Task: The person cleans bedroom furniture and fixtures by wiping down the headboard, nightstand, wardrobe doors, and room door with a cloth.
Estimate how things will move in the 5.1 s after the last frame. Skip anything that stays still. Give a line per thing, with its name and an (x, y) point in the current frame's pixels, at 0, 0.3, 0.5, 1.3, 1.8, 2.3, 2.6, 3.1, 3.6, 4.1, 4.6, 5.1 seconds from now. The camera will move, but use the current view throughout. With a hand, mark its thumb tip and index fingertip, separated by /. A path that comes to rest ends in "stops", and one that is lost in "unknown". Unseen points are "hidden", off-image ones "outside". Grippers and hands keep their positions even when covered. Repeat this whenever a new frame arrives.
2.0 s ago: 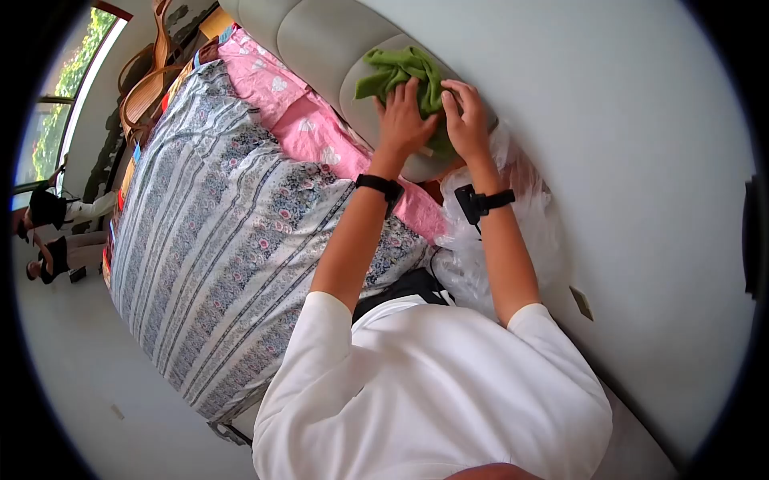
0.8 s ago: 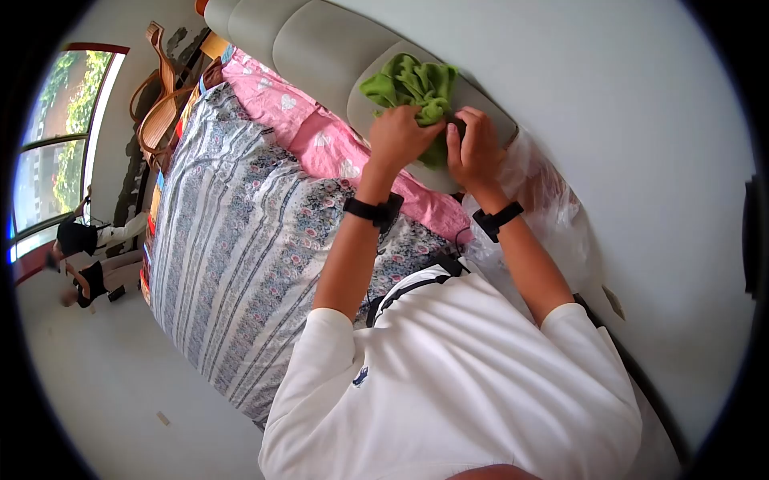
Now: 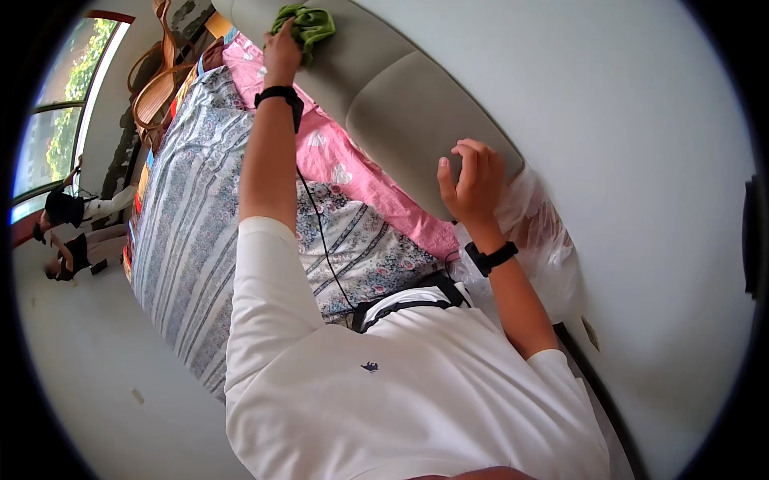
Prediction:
green cleaning cloth: (304, 29) (287, 17) (305, 27) (395, 97) (395, 100) (431, 167) (440, 176) (478, 230) (492, 217) (498, 208) (452, 234) (449, 226)
left hand: (289, 34)/(286, 13) (285, 28)/(278, 10) (298, 45)/(300, 22) (387, 79)/(374, 66) (404, 110)/(388, 100) (434, 166)/(420, 158) (446, 191)/(426, 174) (474, 251)/(471, 221) (489, 241)/(491, 220) (492, 235)/(488, 218) (461, 238)/(453, 223) (454, 233)/(448, 215)
right hand: (443, 161)/(454, 153) (437, 162)/(450, 151) (435, 163)/(450, 152) (439, 162)/(453, 152) (444, 161)/(453, 155) (446, 161)/(455, 154) (487, 222)/(502, 201) (539, 267)/(546, 253) (540, 250)/(543, 247) (539, 250)/(541, 248) (455, 288)/(468, 270) (454, 239)/(460, 229)

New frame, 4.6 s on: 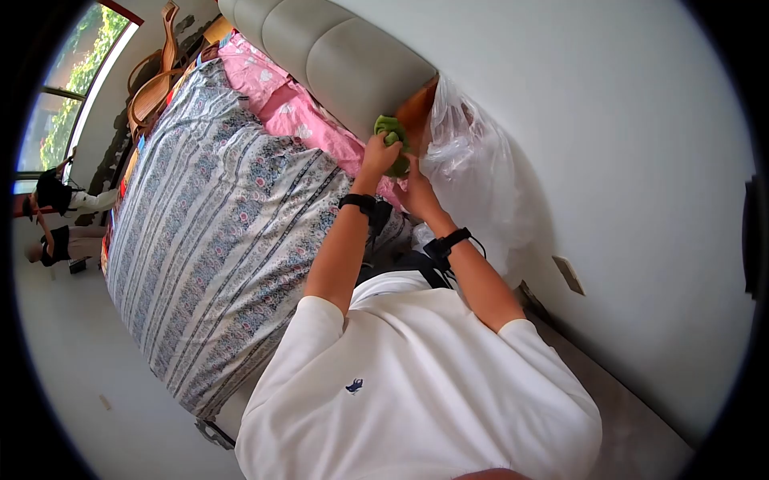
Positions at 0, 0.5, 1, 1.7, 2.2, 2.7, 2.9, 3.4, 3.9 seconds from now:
green cleaning cloth: (392, 140) (391, 143) (396, 149) (413, 152) (411, 157) (401, 166) (362, 182) (371, 246) (323, 240)
left hand: (399, 139)/(392, 133) (394, 143)/(390, 134) (395, 145)/(401, 145) (415, 173)/(408, 160) (410, 178)/(409, 177) (387, 176)/(383, 183) (362, 180)/(365, 182) (357, 216)/(373, 217) (304, 217)/(325, 217)
right hand: (396, 178)/(403, 153) (397, 156)/(403, 150) (408, 133)/(414, 124) (414, 133)/(425, 130) (410, 130)/(415, 121) (405, 146)/(415, 146) (365, 174)/(376, 163) (366, 242)/(375, 229) (440, 189)/(421, 165)

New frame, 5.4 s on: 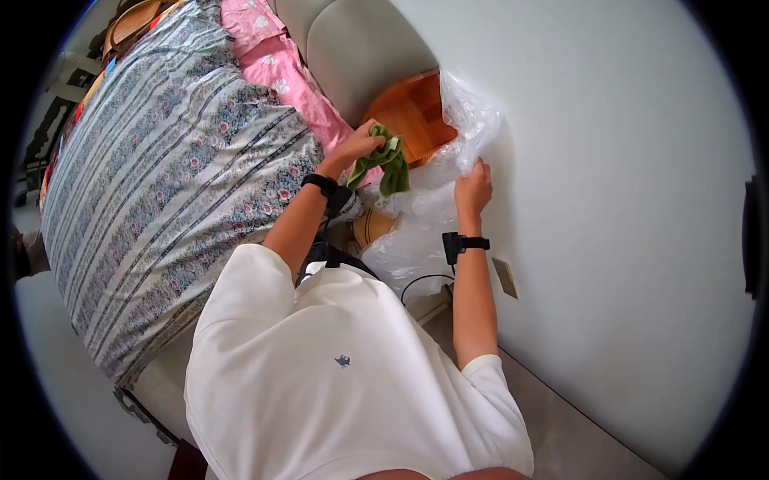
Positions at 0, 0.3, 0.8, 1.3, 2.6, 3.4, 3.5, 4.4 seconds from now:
green cleaning cloth: (384, 160) (400, 128) (399, 116) (398, 129) (401, 120) (396, 118) (392, 123) (403, 118)
large clear plastic bag: (439, 192) (436, 188) (435, 180) (434, 180) (431, 178) (431, 181) (429, 183) (423, 190)
left hand: (383, 145)/(389, 133) (420, 141)/(433, 126) (425, 125)/(423, 109) (409, 155)/(423, 138) (418, 150)/(425, 137) (415, 133)/(420, 118) (414, 140)/(420, 124) (415, 146)/(420, 117)
right hand: (467, 170)/(473, 156) (476, 174)/(487, 149) (447, 170)/(465, 152) (458, 175)/(476, 157) (430, 147)/(458, 147) (430, 147)/(448, 150) stops

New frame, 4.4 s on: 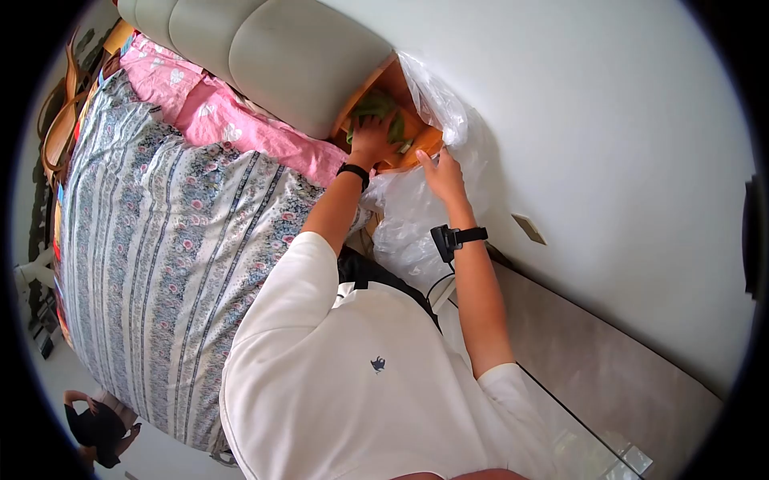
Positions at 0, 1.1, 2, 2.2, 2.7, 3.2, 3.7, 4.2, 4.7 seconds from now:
green cleaning cloth: (375, 116) (364, 141) (384, 164) (384, 169) (403, 131) (396, 132) (381, 233) (526, 344) (535, 371)
large clear plastic bag: (427, 192) (428, 190) (436, 178) (436, 187) (443, 185) (453, 172) (466, 212) (507, 324) (507, 324)
left hand: (399, 142)/(393, 108) (360, 118)/(362, 119) (401, 150)/(393, 146) (399, 151)/(389, 153) (412, 137)/(419, 121) (404, 155)/(412, 130) (398, 227)/(404, 213) (525, 348)/(546, 333) (541, 360)/(544, 357)
right hand: (418, 150)/(436, 144) (418, 150)/(432, 146) (420, 148)/(431, 147) (420, 150)/(430, 147) (421, 149)/(433, 154) (423, 148)/(431, 152) (417, 162)/(438, 149) (522, 359)/(513, 333) (512, 390)/(505, 381)

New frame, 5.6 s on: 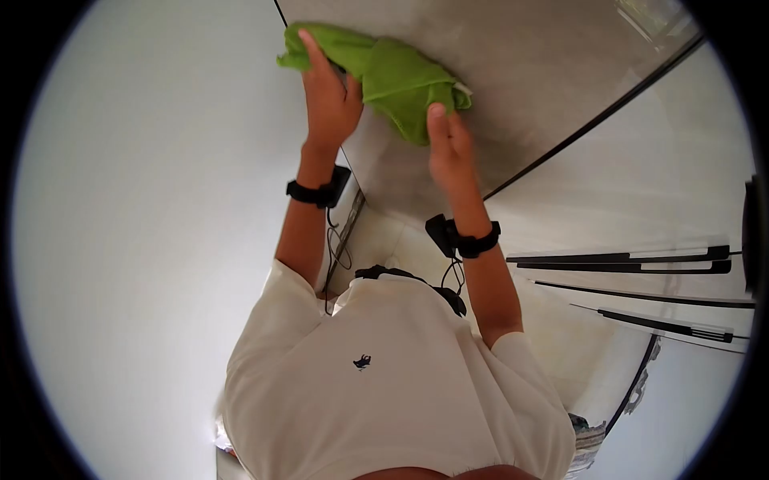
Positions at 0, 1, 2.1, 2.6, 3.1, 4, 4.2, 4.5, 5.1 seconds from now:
green cleaning cloth: (384, 77) (396, 26) (548, 150) (595, 48) (403, 147) (424, 177) (442, 158) (438, 133) (455, 122)
left hand: (365, 64)/(315, 27) (406, 51)/outside (545, 165)/(589, 150) (463, 78)/outside (381, 142)/(341, 98) (379, 159)/(379, 162) (394, 148)/(402, 150) (392, 115)/(384, 93) (449, 111)/(416, 55)
right hand: (432, 104)/(417, 100) (390, 114)/(405, 85) (475, 175)/(522, 165) (587, 68)/(649, 50) (409, 159)/(405, 141) (441, 202)/(439, 189) (451, 181)/(455, 166) (478, 143)/(481, 124) (483, 157)/(488, 142)

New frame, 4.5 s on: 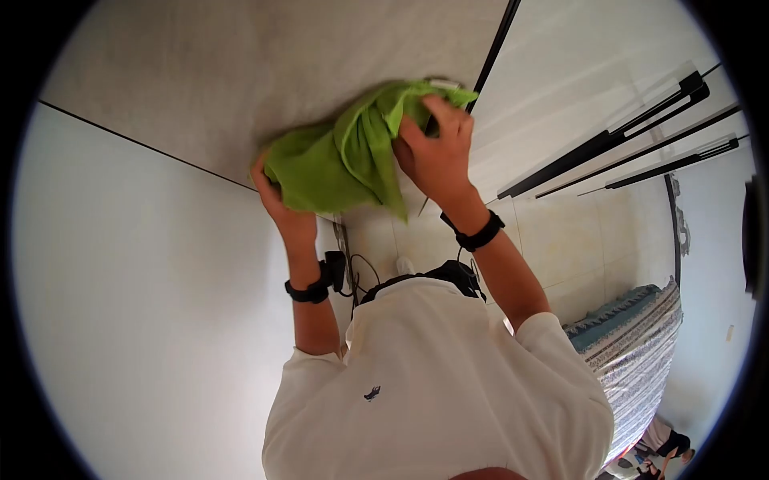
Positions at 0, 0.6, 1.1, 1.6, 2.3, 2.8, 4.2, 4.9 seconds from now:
green cleaning cloth: (354, 149) (362, 128) (457, 153) (560, 119) (664, 116) (612, 141) (584, 83) hidden
left hand: (301, 162)/(281, 145) (349, 123)/(280, 94) (448, 163)/(428, 118) (546, 126)/(567, 83) (669, 129)/(674, 94) (608, 148)/(617, 123) (579, 115)/(599, 68) unknown
right hand: (399, 131)/(389, 113) (414, 140)/(409, 124) (485, 158)/(488, 145) (562, 137)/(577, 122) (658, 118)/(667, 104) (609, 143)/(620, 127) (588, 96)/(583, 73) (667, 57)/(685, 34)

